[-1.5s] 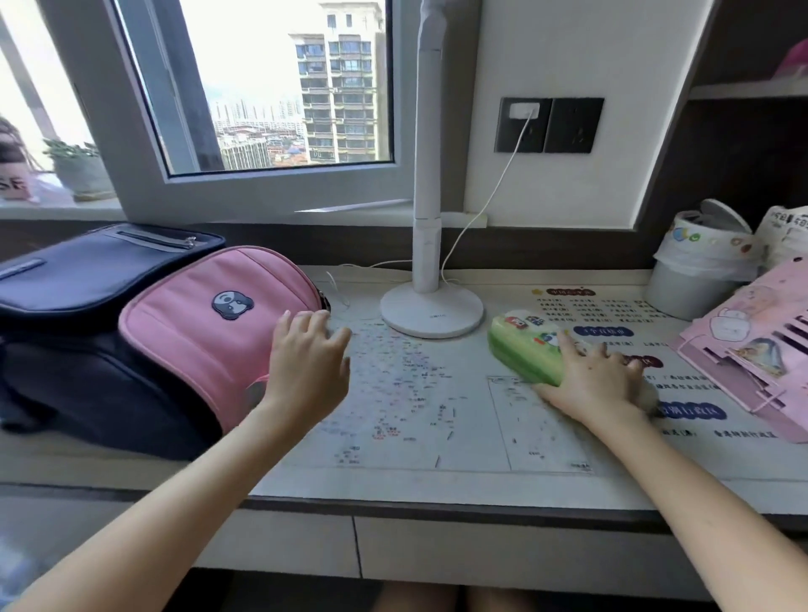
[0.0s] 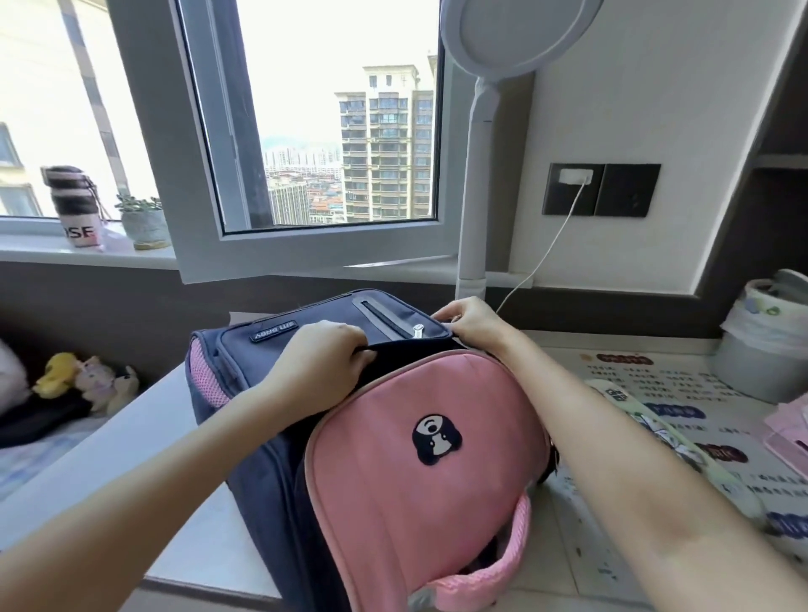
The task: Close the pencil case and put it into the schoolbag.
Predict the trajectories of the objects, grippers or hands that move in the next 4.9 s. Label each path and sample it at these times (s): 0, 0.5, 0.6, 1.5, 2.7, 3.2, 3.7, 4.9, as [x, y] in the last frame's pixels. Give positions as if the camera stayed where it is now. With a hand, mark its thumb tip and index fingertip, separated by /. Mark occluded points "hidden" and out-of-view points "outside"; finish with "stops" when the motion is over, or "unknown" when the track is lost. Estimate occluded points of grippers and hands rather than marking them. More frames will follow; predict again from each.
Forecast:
navy and pink schoolbag: [372, 435] [369, 447] [369, 452] [375, 453] [380, 460] [377, 467] [379, 447] [372, 451]
green pencil case: [675, 444] [675, 444] [675, 444] [675, 444] [380, 377] [387, 374] [367, 361] hidden
left hand: [373, 341]/[354, 354] [369, 344]/[366, 352] [374, 350]/[372, 352] [373, 292]/[365, 302] [366, 282]/[366, 287] [422, 320]/[392, 320] [433, 291]/[408, 306] [257, 400]/[245, 418]
right hand: [426, 330]/[425, 327] [427, 333]/[433, 338] [392, 344]/[399, 344] [518, 385]/[546, 355] [409, 398]/[380, 335] [451, 383]/[472, 323] [446, 352]/[436, 311] [294, 433]/[298, 405]

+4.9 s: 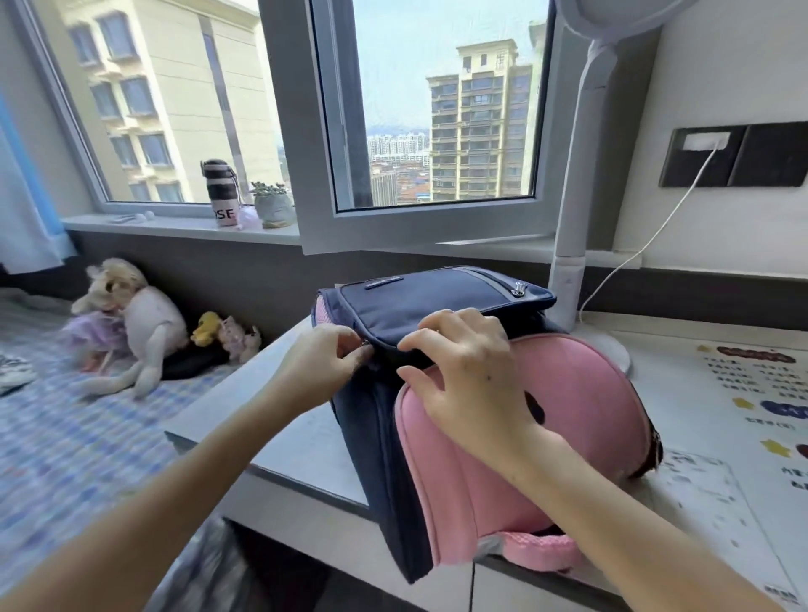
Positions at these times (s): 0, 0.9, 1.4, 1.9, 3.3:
navy and pink schoolbag: [467, 397] [473, 404] [471, 408] [474, 413] [479, 396]
left hand: [370, 345]/[359, 359] [355, 340]/[373, 317] [350, 340]/[374, 320] [429, 379]/[437, 334] [427, 344]/[418, 344]
right hand: [403, 370]/[407, 347] [380, 359]/[392, 379] [436, 380]/[455, 414] [465, 370]/[467, 381] [605, 317]/[615, 319]

